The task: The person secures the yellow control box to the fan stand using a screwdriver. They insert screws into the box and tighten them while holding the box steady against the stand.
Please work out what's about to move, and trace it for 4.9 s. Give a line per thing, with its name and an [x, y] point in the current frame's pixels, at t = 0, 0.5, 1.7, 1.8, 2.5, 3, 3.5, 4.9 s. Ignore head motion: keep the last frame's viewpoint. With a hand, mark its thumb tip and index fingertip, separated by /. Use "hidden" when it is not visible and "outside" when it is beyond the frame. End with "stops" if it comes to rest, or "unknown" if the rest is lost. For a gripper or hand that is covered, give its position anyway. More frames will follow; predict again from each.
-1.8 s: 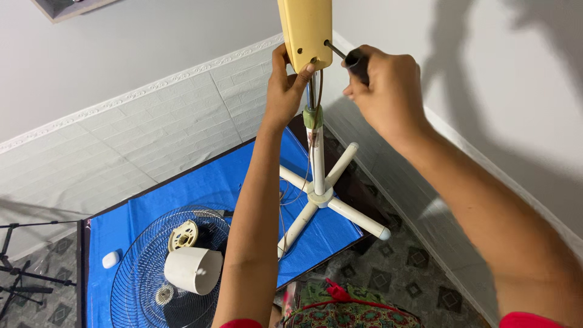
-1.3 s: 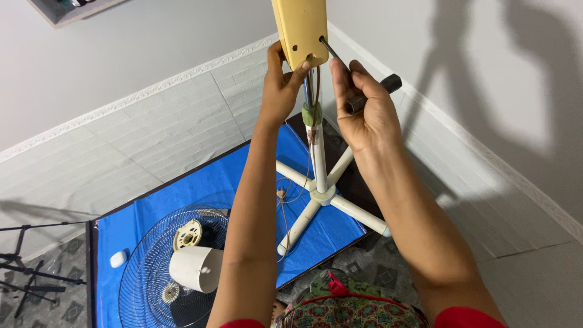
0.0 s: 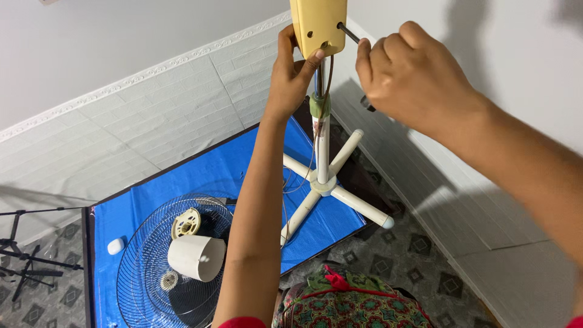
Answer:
T-handle screwdriver: [359, 43] [387, 53] [369, 50] [366, 47] [368, 62] [386, 72] [378, 53] [371, 41]
left hand: [322, 50]/[304, 28] [320, 51]/[303, 28] [322, 49]/[304, 24] [321, 48]/[303, 24] [330, 51]/[298, 12] [333, 42]/[311, 18] [331, 44]/[309, 18] [330, 43]/[311, 10]
right hand: [390, 58]/[377, 47] [368, 54]/[362, 62] [383, 57]/[383, 54] [386, 52]/[384, 47] [378, 69]/[383, 70] [377, 58]/[366, 63] [387, 62]/[390, 56] [404, 41]/[406, 42]

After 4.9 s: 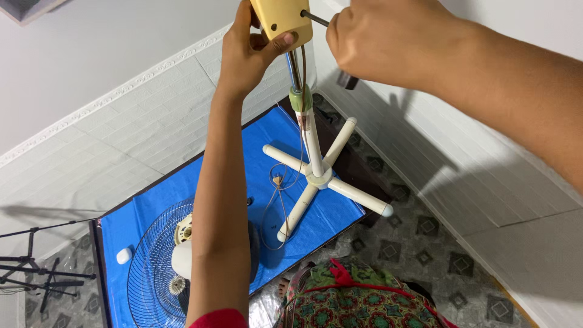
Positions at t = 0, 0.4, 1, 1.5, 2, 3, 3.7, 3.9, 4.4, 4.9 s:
T-handle screwdriver: [332, 29] [349, 22] [332, 31] [331, 33] [345, 25] [404, 199] [382, 208] [386, 213] [381, 188] [368, 54]
small metal screw: hidden hidden hidden hidden hidden [251, 198] [249, 161] [249, 144] [245, 75] [276, 38]
left hand: [294, 35]/[270, 2] [293, 35]/[268, 5] [293, 36]/[271, 9] [295, 38]/[275, 11] [292, 38]/[276, 18] unknown
right hand: [368, 25]/[369, 27] [340, 36]/[339, 41] [361, 34]/[364, 32] [369, 20]/[379, 34] [338, 29]/[343, 38] [398, 190]/[394, 193] [384, 205]/[377, 205] [387, 209]/[379, 210] [374, 180]/[369, 180] [349, 64]/[347, 53]

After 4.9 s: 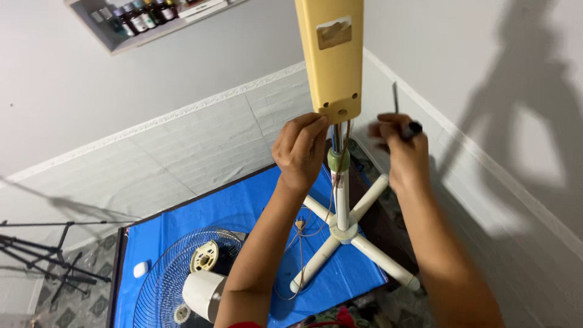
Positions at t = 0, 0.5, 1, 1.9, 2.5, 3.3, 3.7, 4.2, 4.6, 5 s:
T-handle screwdriver: [403, 122] [379, 90] [378, 92] [378, 92] [375, 92] [375, 91] [380, 93] [381, 92] [400, 104] [377, 148]
small metal screw: [326, 115] [333, 106] [336, 108] [336, 107] [329, 110] hidden hidden [331, 106] stops
left hand: [327, 119]/[323, 118] [327, 114]/[328, 109] [326, 115]/[327, 105] [324, 113]/[321, 108] [322, 112]/[317, 111] [324, 106]/[300, 96] [325, 108]/[305, 79] [329, 108]/[306, 81] [327, 104]/[306, 81] [329, 103]/[314, 79]
right hand: [384, 128]/[383, 117] [362, 91]/[345, 72] [362, 93]/[346, 72] [363, 95]/[343, 74] [357, 95]/[342, 72] [358, 94]/[344, 71] [362, 97]/[347, 72] [366, 94]/[349, 73] [380, 106]/[394, 77] [373, 147]/[378, 142]

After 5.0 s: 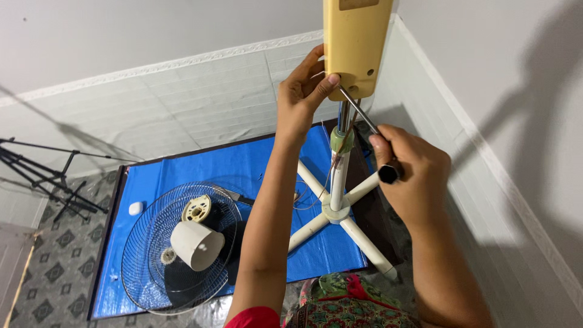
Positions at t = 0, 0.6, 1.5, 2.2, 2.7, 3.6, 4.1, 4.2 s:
T-handle screwdriver: [377, 137] [369, 137] [362, 132] [360, 132] [357, 131] [360, 125] [357, 129] [356, 128]
small metal screw: [337, 77] [337, 77] [332, 75] [329, 75] [330, 75] [326, 72] stops
left hand: [336, 77]/[326, 46] [336, 79]/[327, 46] [334, 78]/[321, 44] [334, 77]/[319, 43] [335, 78]/[319, 42] [330, 82]/[311, 58] [345, 94]/[366, 98] [344, 93]/[364, 99]
right hand: [373, 134]/[380, 129] [364, 130]/[372, 127] [356, 128]/[365, 126] [354, 129]/[364, 129] [352, 130]/[362, 129] [351, 123]/[347, 124] [355, 118]/[357, 114] [354, 119]/[357, 112]

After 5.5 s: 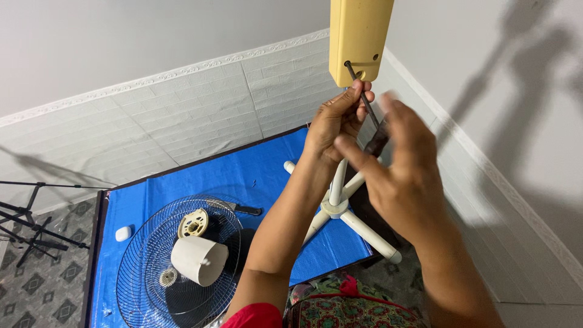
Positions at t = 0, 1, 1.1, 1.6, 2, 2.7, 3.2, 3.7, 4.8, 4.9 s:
T-handle screwdriver: [376, 124] [380, 123] [381, 122] [379, 119] [381, 117] [380, 109] [379, 117] [378, 112] stops
left hand: [353, 85]/[365, 85] [363, 96]/[382, 101] [366, 96]/[381, 104] [364, 94]/[376, 102] [363, 92]/[373, 98] [361, 84]/[369, 88] [360, 88]/[366, 96] [354, 82]/[363, 86] [358, 88]/[368, 91] [359, 88]/[369, 91]
right hand: [364, 153]/[347, 135] [388, 130]/[398, 118] [382, 136]/[390, 121] [367, 142]/[396, 129] [405, 116]/[409, 110] [387, 150]/[377, 105] [379, 144]/[390, 106] [383, 122]/[385, 98] [366, 142]/[369, 116] [365, 135]/[366, 110]

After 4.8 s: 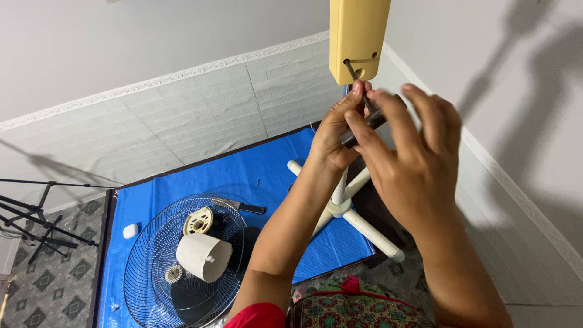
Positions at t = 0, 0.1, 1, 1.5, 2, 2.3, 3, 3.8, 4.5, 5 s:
T-handle screwdriver: [370, 108] [369, 107] [371, 109] [369, 117] [368, 113] [371, 116] [391, 149] [374, 103] [369, 87] [373, 102]
left hand: [353, 86]/[363, 89] [354, 86]/[364, 89] [353, 88]/[362, 93] [351, 87]/[360, 93] [353, 89]/[361, 97] [348, 85]/[356, 91] [375, 122]/[384, 122] [357, 77]/[341, 43] [358, 79]/[342, 49] [362, 76]/[347, 53]
right hand: [360, 139]/[362, 112] [359, 131]/[360, 107] [367, 141]/[368, 108] [355, 127]/[394, 68] [356, 137]/[373, 105] [384, 110]/[399, 86] [403, 148]/[388, 130] [376, 105]/[379, 92] [386, 103]/[386, 94] [359, 103]/[357, 98]

